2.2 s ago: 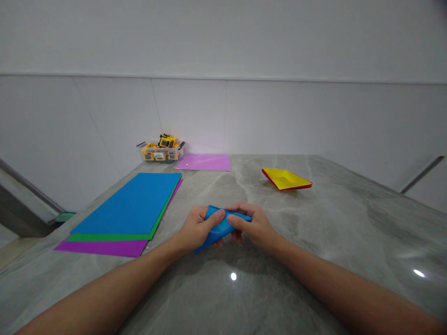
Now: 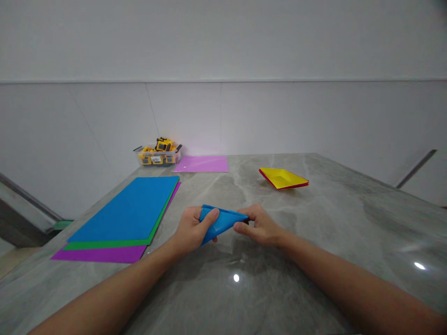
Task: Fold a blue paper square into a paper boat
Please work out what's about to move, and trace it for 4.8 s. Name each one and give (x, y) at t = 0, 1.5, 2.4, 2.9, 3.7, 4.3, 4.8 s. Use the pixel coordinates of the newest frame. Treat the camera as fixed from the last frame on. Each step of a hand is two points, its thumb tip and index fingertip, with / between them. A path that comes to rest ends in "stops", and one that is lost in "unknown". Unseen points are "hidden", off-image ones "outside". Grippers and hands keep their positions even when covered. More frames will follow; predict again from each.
folded blue paper triangle: (221, 221) (223, 228) (222, 227) (222, 228) (223, 228) stops
right hand: (232, 226)/(245, 232) (231, 224)/(248, 233) (230, 215)/(244, 238) (231, 214)/(245, 241) (229, 215)/(244, 235) (227, 223)/(237, 243) (228, 217)/(242, 238)

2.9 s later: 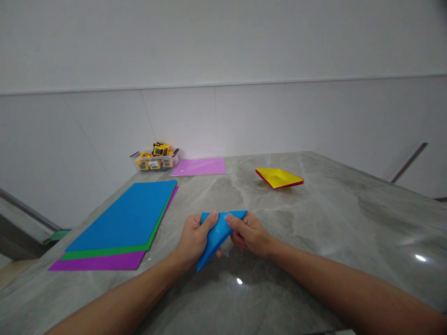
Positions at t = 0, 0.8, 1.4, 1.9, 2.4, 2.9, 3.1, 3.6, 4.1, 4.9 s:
folded blue paper triangle: (219, 231) (220, 231) (219, 235) (220, 234) (220, 231) (220, 229) (220, 228) (222, 226) (220, 224) (216, 216)
left hand: (220, 213)/(215, 235) (221, 214)/(214, 236) (220, 216)/(217, 232) (220, 215)/(214, 233) (219, 213)/(213, 232) (216, 212)/(211, 233) (215, 212)/(209, 233) (218, 212)/(212, 231) (214, 211)/(211, 231) (208, 205)/(206, 226)
right hand: (228, 216)/(243, 242) (226, 217)/(241, 236) (224, 225)/(235, 245) (224, 219)/(239, 239) (222, 224)/(239, 251) (217, 233)/(232, 257) (217, 234)/(230, 257) (217, 234)/(229, 261) (218, 237)/(229, 263) (213, 246)/(230, 270)

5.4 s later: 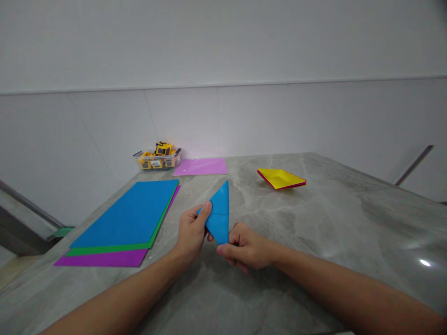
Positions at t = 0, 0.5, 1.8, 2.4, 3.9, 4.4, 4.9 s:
folded blue paper triangle: (218, 215) (222, 219) (210, 206) (210, 207) (225, 215) (224, 222) (225, 219)
left hand: (212, 203)/(210, 223) (216, 205)/(214, 227) (222, 213)/(216, 235) (222, 215)/(212, 242) (223, 212)/(222, 231) (224, 213)/(221, 227) (223, 211)/(226, 228)
right hand: (217, 252)/(234, 266) (216, 249)/(229, 263) (217, 232)/(231, 251) (225, 244)/(240, 257) (229, 239)/(241, 253) (226, 240)/(240, 255) (226, 241)/(237, 255)

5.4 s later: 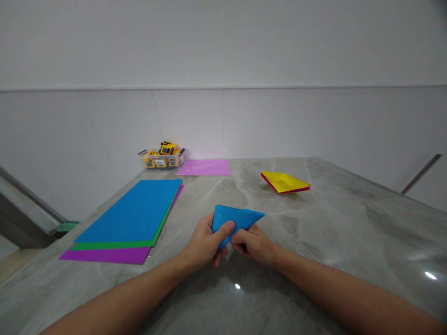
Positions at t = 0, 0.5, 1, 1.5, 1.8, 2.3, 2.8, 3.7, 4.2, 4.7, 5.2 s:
folded blue paper triangle: (230, 221) (230, 222) (227, 220) (225, 235) (223, 235) (223, 235) (222, 235) (224, 241) (220, 238) (222, 244) (224, 239)
left hand: (236, 222)/(231, 227) (235, 240)/(233, 235) (228, 237)/(227, 233) (231, 216)/(228, 224) (229, 213)/(222, 226) (230, 214)/(223, 228) (229, 214)/(220, 227) (231, 217)/(222, 233) (229, 214)/(219, 230) (231, 216)/(223, 235) (230, 221)/(221, 233)
right hand: (234, 241)/(242, 253) (235, 235)/(245, 250) (230, 235)/(247, 258) (230, 242)/(234, 257) (230, 238)/(241, 254) (233, 234)/(242, 250) (234, 224)/(245, 245) (238, 215)/(253, 243) (238, 212)/(252, 240) (227, 232)/(243, 258) (223, 234)/(239, 249)

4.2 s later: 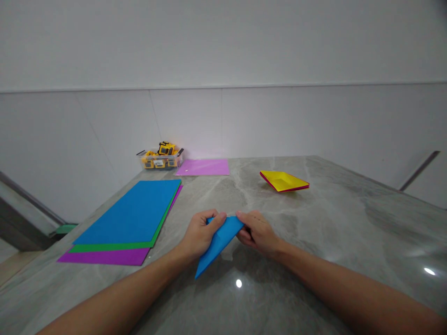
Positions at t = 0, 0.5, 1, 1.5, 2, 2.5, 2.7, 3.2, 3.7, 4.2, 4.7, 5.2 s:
folded blue paper triangle: (219, 237) (221, 244) (223, 239) (226, 238) (226, 236) (231, 224) (229, 225) (224, 217) (215, 223) (210, 220) (213, 222) (218, 223)
left hand: (228, 213)/(218, 229) (230, 216)/(222, 234) (229, 220)/(221, 233) (227, 221)/(223, 235) (225, 217)/(222, 233) (226, 218)/(224, 229) (227, 217)/(220, 230) (220, 212)/(215, 226) (220, 210)/(217, 217) (212, 202)/(209, 211) (214, 204)/(212, 215) (226, 219)/(222, 206)
right hand: (237, 211)/(251, 240) (226, 232)/(243, 258) (222, 234)/(238, 249) (221, 240)/(235, 257) (218, 244)/(232, 262) (229, 217)/(243, 238) (225, 224)/(244, 239) (222, 229)/(231, 247) (228, 243)/(230, 250) (220, 238)/(235, 257) (221, 244)/(246, 254) (225, 225)/(235, 241)

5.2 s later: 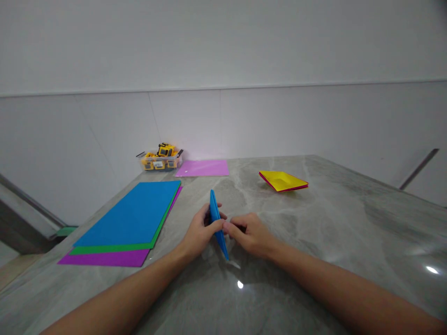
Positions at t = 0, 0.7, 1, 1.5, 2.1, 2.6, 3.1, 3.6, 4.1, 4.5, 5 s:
folded blue paper triangle: (217, 223) (224, 235) (227, 237) (225, 237) (223, 236) (227, 233) (228, 235) (230, 246) (234, 233) stops
left hand: (226, 220)/(222, 206) (235, 234)/(237, 210) (234, 235)/(239, 207) (231, 238)/(240, 209) (226, 237)/(236, 209) (231, 235)/(234, 204) (232, 225)/(231, 225) (236, 233)/(238, 237) (234, 224)/(228, 237) (231, 223)/(226, 236) (234, 228)/(228, 242)
right hand: (224, 226)/(234, 242) (226, 225)/(225, 213) (227, 223)/(223, 213) (225, 226)/(222, 214) (226, 225)/(220, 212) (228, 223)/(223, 204) (230, 213)/(228, 212) (226, 218)/(233, 226) (239, 202)/(247, 210) (233, 207)/(236, 212) (237, 205)/(232, 199)

